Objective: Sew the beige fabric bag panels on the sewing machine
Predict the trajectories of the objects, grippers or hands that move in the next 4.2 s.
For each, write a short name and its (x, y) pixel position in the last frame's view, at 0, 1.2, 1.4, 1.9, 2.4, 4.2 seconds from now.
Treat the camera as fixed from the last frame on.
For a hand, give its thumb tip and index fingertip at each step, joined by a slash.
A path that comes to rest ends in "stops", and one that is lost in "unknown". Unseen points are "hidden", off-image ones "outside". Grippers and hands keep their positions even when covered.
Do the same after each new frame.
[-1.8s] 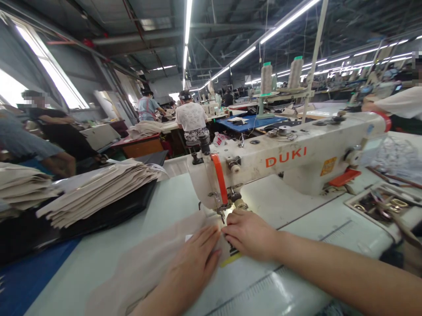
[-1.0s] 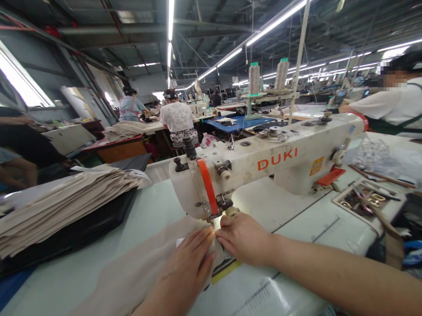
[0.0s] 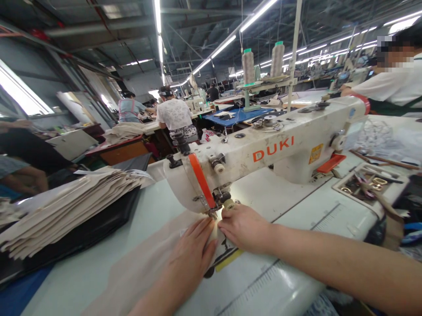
beige fabric bag panel: (153, 267) outside outside (88, 193) (91, 197) (91, 197)
left hand: (213, 240)/(216, 224) outside outside (64, 217)/(56, 209) outside outside
right hand: (221, 229)/(226, 233) (220, 258)/(222, 271) (219, 257)/(221, 270) (220, 258)/(218, 275) (220, 264)/(219, 273) unknown

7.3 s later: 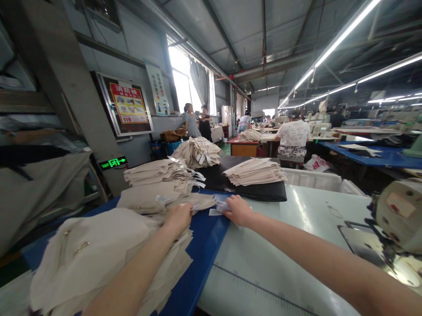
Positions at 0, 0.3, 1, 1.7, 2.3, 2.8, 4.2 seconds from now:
bunch of white labels: (224, 211) (226, 211) (239, 225) (245, 229) (245, 230) (244, 228) (241, 224)
right hand: (222, 213)/(224, 207) (223, 215)/(225, 205) (230, 213)/(232, 208) (241, 212)/(244, 210) (236, 215)/(235, 210) unknown

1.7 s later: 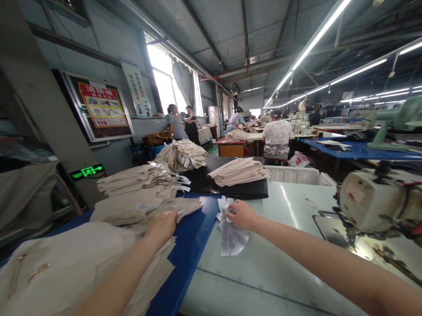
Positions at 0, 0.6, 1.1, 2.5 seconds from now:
left hand: (170, 221)/(177, 219) (170, 225)/(176, 223) (168, 228)/(176, 227) (170, 226)/(176, 231)
right hand: (226, 214)/(229, 211) (220, 217)/(219, 212) unknown

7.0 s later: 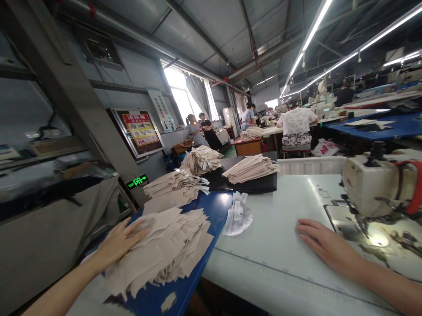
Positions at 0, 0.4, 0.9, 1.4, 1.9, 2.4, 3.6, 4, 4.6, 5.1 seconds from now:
beige fabric panel with zipper: (131, 235) (136, 233) (134, 204) (163, 179) (296, 265) (297, 249) (298, 247) (297, 246) (298, 245) (317, 242)
small white label: hidden hidden hidden hidden hidden hidden hidden (237, 202) (262, 214) (352, 245)
left hand: (145, 228)/(143, 227) (151, 227)/(149, 230) (114, 203)/(119, 211) (166, 209)/(177, 186) outside/(377, 308) (320, 284)/(333, 261) (239, 205)/(238, 207) (236, 201)/(236, 204) (275, 211)/(275, 214) (339, 241)/(345, 236)
right hand: (300, 235)/(293, 232) (300, 236)/(295, 233) (299, 236)/(295, 234) (297, 239)/(291, 237) (374, 283)/(347, 250) (372, 265)/(352, 229) (346, 253)/(341, 260) (345, 254)/(340, 260) (346, 245)/(337, 247) (347, 239)/(344, 233)

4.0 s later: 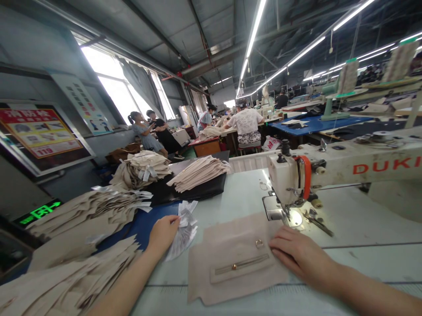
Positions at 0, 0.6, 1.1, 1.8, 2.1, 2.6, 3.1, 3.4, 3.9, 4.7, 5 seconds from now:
beige fabric panel with zipper: (236, 256) (234, 257) (245, 252) (238, 251) (238, 246) (239, 245) (237, 239) stops
small white label: (179, 219) (199, 231) (275, 243) (278, 230) (280, 234) (285, 226) stops
left hand: (177, 218)/(180, 222) (213, 224)/(216, 226) (263, 245)/(269, 236) (270, 233)/(277, 236) (271, 229)/(277, 235) (278, 224)/(284, 231) (277, 227)/(285, 235) (276, 226)/(284, 234) (278, 226)/(286, 231) (274, 228)/(284, 229) (273, 228)/(283, 229)
right hand: (274, 250)/(271, 257) (273, 243)/(268, 245) (272, 238)/(272, 231) (290, 226)/(281, 223) (298, 265)/(288, 260) (292, 263)/(285, 253) (294, 259)/(291, 256) (295, 258)/(290, 255) (295, 258)/(290, 256) stops

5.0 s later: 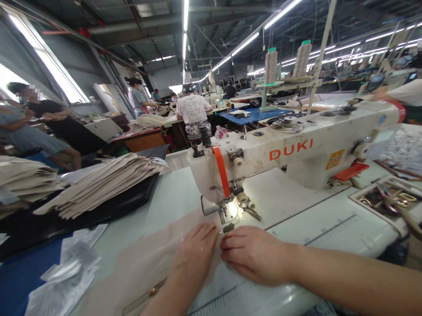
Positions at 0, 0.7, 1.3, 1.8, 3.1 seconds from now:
beige fabric panel with zipper: (155, 272) (155, 273) (159, 268) (164, 255) (167, 247)
small white label: (220, 233) (186, 241) (191, 238) (196, 227) (196, 220)
left hand: (208, 236)/(220, 232) (213, 246)/(220, 232) (219, 243)/(225, 229) (223, 233)/(229, 224) (222, 226)/(226, 218)
right hand: (227, 268)/(225, 266) (225, 243)/(225, 236) (227, 235)/(231, 233) (229, 224)/(233, 226) (230, 221)/(233, 224)

